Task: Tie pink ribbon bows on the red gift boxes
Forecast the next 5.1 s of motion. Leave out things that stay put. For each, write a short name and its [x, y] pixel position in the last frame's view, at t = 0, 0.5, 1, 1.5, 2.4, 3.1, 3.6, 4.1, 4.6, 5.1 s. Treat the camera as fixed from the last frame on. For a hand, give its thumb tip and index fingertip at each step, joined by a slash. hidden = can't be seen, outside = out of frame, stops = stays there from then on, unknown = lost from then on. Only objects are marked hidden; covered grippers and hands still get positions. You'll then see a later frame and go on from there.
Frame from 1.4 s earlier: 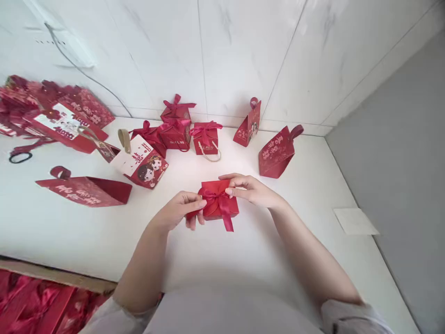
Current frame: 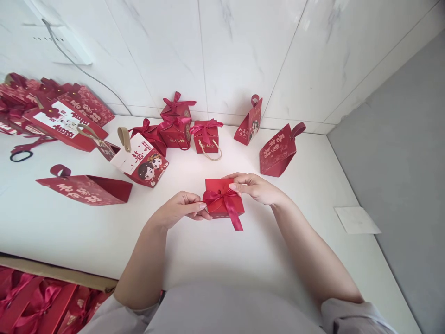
red gift box with pink ribbon bow: [223, 198] [225, 198] [225, 196] [220, 193] [212, 196] [212, 198] [214, 197] stops
left hand: [208, 205]/[200, 216] [202, 197]/[203, 202] [212, 196]/[209, 199] [203, 189]/[196, 200] [201, 188]/[197, 201] [201, 186]/[190, 200] [201, 184]/[192, 199] [201, 185]/[197, 202] [212, 194]/[207, 196] [202, 187]/[194, 202]
right hand: [232, 185]/[239, 196] [239, 172]/[235, 179] [219, 222]/[211, 214] [212, 211]/[205, 215] [217, 205]/[228, 208] [230, 212]/[238, 220] [241, 205]/[249, 208] [248, 211]/[254, 206] [223, 183]/[219, 181] [219, 201]/[222, 194]

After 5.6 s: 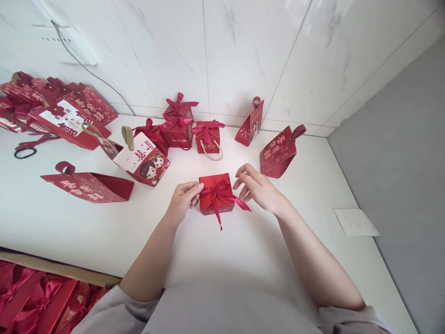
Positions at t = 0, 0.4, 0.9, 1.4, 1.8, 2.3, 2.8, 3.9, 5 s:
red gift box with pink ribbon bow: [216, 194] [213, 196] [213, 192] [214, 198] [216, 202] [218, 201] [221, 199] [228, 162] [228, 159]
left hand: [203, 185]/[195, 200] [200, 183]/[194, 198] [200, 186]/[199, 195] [202, 188]/[195, 202] [205, 191]/[202, 202] [207, 192]/[204, 194] [218, 220]/[202, 170] [228, 175]/[214, 150] [228, 175]/[217, 148]
right hand: [242, 178]/[236, 180] [226, 204]/[235, 207] [225, 195]/[232, 198] [227, 199]/[221, 191] [225, 196]/[229, 206] [226, 195]/[231, 205] [231, 180]/[224, 188] [232, 186]/[230, 192] [240, 178]/[239, 186]

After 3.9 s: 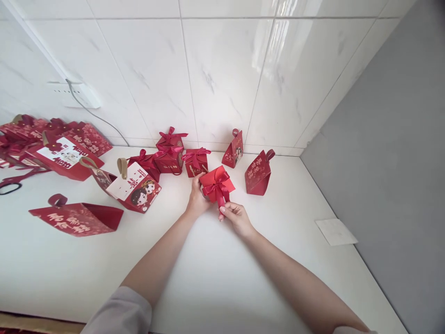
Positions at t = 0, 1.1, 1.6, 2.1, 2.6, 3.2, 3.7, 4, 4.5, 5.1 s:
red gift box with pink ribbon bow: [216, 185] [217, 182] [218, 183] [218, 187] [219, 196] [221, 199] [221, 199] [221, 198] [224, 196] [216, 198]
left hand: [218, 197]/[203, 175] [218, 197]/[206, 172] [217, 198]/[208, 173] [215, 205]/[210, 176] [196, 200]/[197, 214] [207, 206]/[209, 215] [207, 209]/[209, 219] [206, 225]/[203, 240] [214, 196]/[216, 191] [209, 186]/[206, 193]
right hand: [221, 207]/[220, 213] [228, 199]/[228, 207] [226, 200]/[225, 204] [236, 201]/[234, 196] [235, 188]/[232, 189] [230, 188]/[236, 197] [230, 188]/[237, 197] [234, 181]/[231, 180] [218, 213]/[208, 212] [220, 218]/[220, 224]

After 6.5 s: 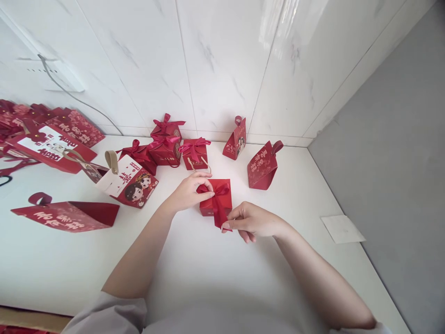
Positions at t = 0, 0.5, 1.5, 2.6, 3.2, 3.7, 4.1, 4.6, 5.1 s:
red gift box with pink ribbon bow: [216, 197] [214, 188] [212, 180] [207, 182] [218, 187] [216, 184] [223, 177] [220, 182] [221, 182]
left hand: [214, 193]/[212, 194] [214, 190]/[205, 165] [212, 192]/[196, 172] [197, 184]/[198, 171] [203, 192]/[208, 173] [203, 184]/[210, 175] [220, 197]/[206, 170] [207, 186]/[207, 171] [209, 186]/[209, 171]
right hand: [225, 226]/[226, 236] [230, 221]/[233, 226] [221, 214]/[217, 211] [231, 193]/[230, 195] [229, 200]/[230, 176] [228, 198]/[230, 176] [224, 199]/[243, 175] [233, 190]/[232, 176] [234, 190]/[231, 179]

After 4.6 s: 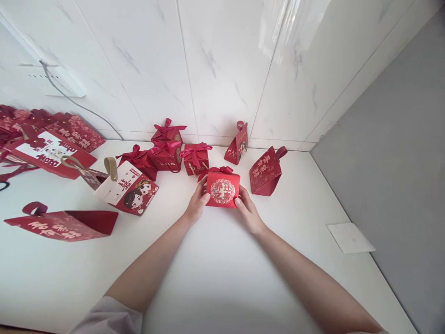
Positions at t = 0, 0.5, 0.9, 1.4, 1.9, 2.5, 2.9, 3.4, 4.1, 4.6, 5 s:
red gift box with pink ribbon bow: [222, 188] [224, 188] [217, 186] [217, 186] [216, 185] [224, 185] [219, 189] [213, 186] [209, 182] [211, 187] [213, 191]
left hand: [209, 193]/[210, 176] [211, 193]/[212, 177] [203, 188]/[212, 177] [202, 187]/[212, 178] [201, 187]/[211, 178] [205, 188]/[216, 185] [205, 199]/[215, 185] [194, 182]/[217, 188] [193, 182]/[216, 194] [194, 181]/[218, 190] [194, 182]/[218, 188]
right hand: [237, 198]/[235, 182] [237, 197]/[235, 185] [231, 207]/[234, 181] [234, 202]/[235, 181] [234, 202]/[234, 182] [235, 203]/[242, 183] [238, 205]/[239, 191] [243, 196]/[245, 191] [240, 195]/[239, 195] stops

